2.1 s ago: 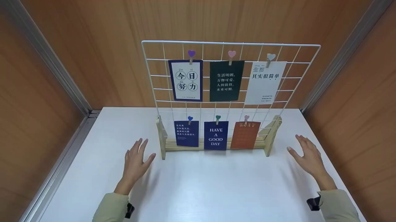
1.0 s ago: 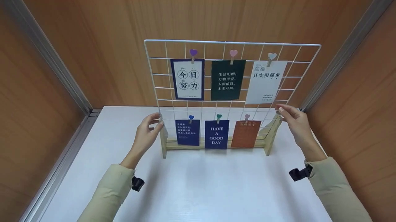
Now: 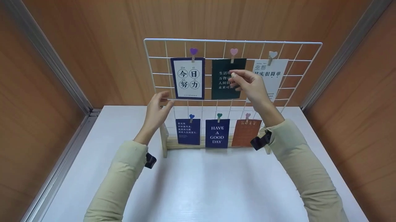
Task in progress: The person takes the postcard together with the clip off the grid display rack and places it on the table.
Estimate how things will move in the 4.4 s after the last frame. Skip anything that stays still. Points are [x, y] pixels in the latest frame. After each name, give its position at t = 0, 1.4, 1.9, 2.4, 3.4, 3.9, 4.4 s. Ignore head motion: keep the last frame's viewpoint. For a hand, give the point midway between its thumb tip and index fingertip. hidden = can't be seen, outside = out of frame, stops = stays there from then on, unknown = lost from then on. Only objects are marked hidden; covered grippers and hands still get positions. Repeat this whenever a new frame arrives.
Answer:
white postcard with blue border: [188, 78] [188, 78] [189, 81] [189, 80] [188, 84] [181, 94] [172, 105]
purple heart clip: [194, 54] [194, 54] [193, 54] [193, 54] [197, 55] [223, 72] [247, 83]
left hand: [169, 97] [173, 91] [175, 93] [175, 93] [174, 99] [168, 109] [159, 120]
right hand: [229, 74] [195, 53] [191, 52] [190, 50] [194, 52] [221, 69] [245, 81]

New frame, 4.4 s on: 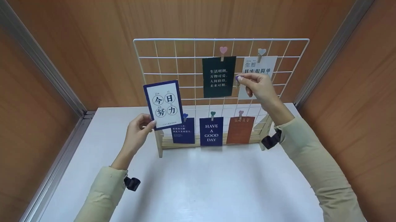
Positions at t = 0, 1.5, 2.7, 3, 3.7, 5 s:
white postcard with blue border: [164, 105] [145, 135] [141, 154] [139, 158] [137, 164] [124, 173]
purple heart clip: [238, 81] [275, 115] [280, 134] [282, 141] [287, 152] [293, 163]
left hand: [152, 120] [134, 148] [129, 165] [127, 170] [123, 175] [110, 184]
right hand: [235, 78] [273, 113] [278, 132] [279, 139] [285, 150] [290, 161]

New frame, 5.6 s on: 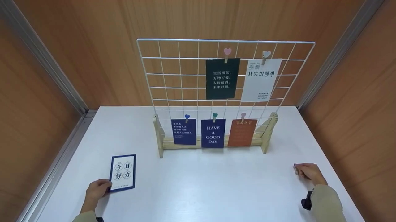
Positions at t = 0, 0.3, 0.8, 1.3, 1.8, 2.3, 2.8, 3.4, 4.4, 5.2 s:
left hand: [107, 183] [105, 182] [116, 164] [135, 154] [142, 152] [150, 151] [157, 147] [166, 139] [180, 119] [193, 105]
right hand: [293, 167] [294, 168] [295, 159] [295, 154] [289, 148] [280, 145] [271, 138] [264, 128] [256, 108] [249, 83]

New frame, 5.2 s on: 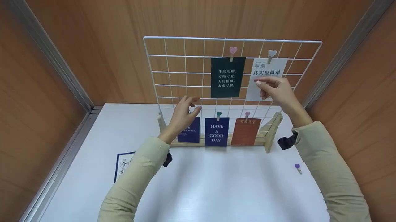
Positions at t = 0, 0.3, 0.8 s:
left hand: [197, 103] [201, 99] [205, 94]
right hand: [254, 82] [247, 76] [244, 59]

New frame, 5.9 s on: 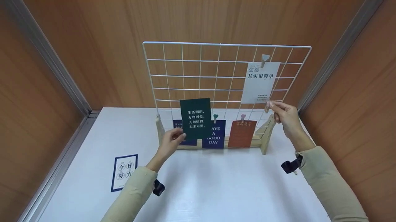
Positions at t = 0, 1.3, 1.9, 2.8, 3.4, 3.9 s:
dark green postcard: [196, 119] [177, 140] [165, 150] [149, 161] [149, 166] [151, 168]
pink heart clip: [267, 107] [277, 129] [282, 138] [288, 150] [289, 160] [290, 167]
left hand: [183, 134] [165, 155] [152, 165] [136, 177] [135, 180] [137, 181]
right hand: [265, 103] [274, 126] [280, 135] [284, 148] [286, 158] [288, 164]

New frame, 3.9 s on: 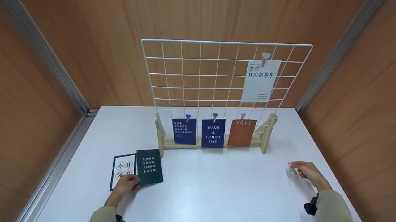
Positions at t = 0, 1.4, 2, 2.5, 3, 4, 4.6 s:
left hand: [136, 180] [134, 180] [141, 166] [162, 148] [178, 140] [203, 122] [215, 117]
right hand: [287, 164] [285, 167] [287, 161] [287, 145] [286, 133] [279, 107] [276, 93]

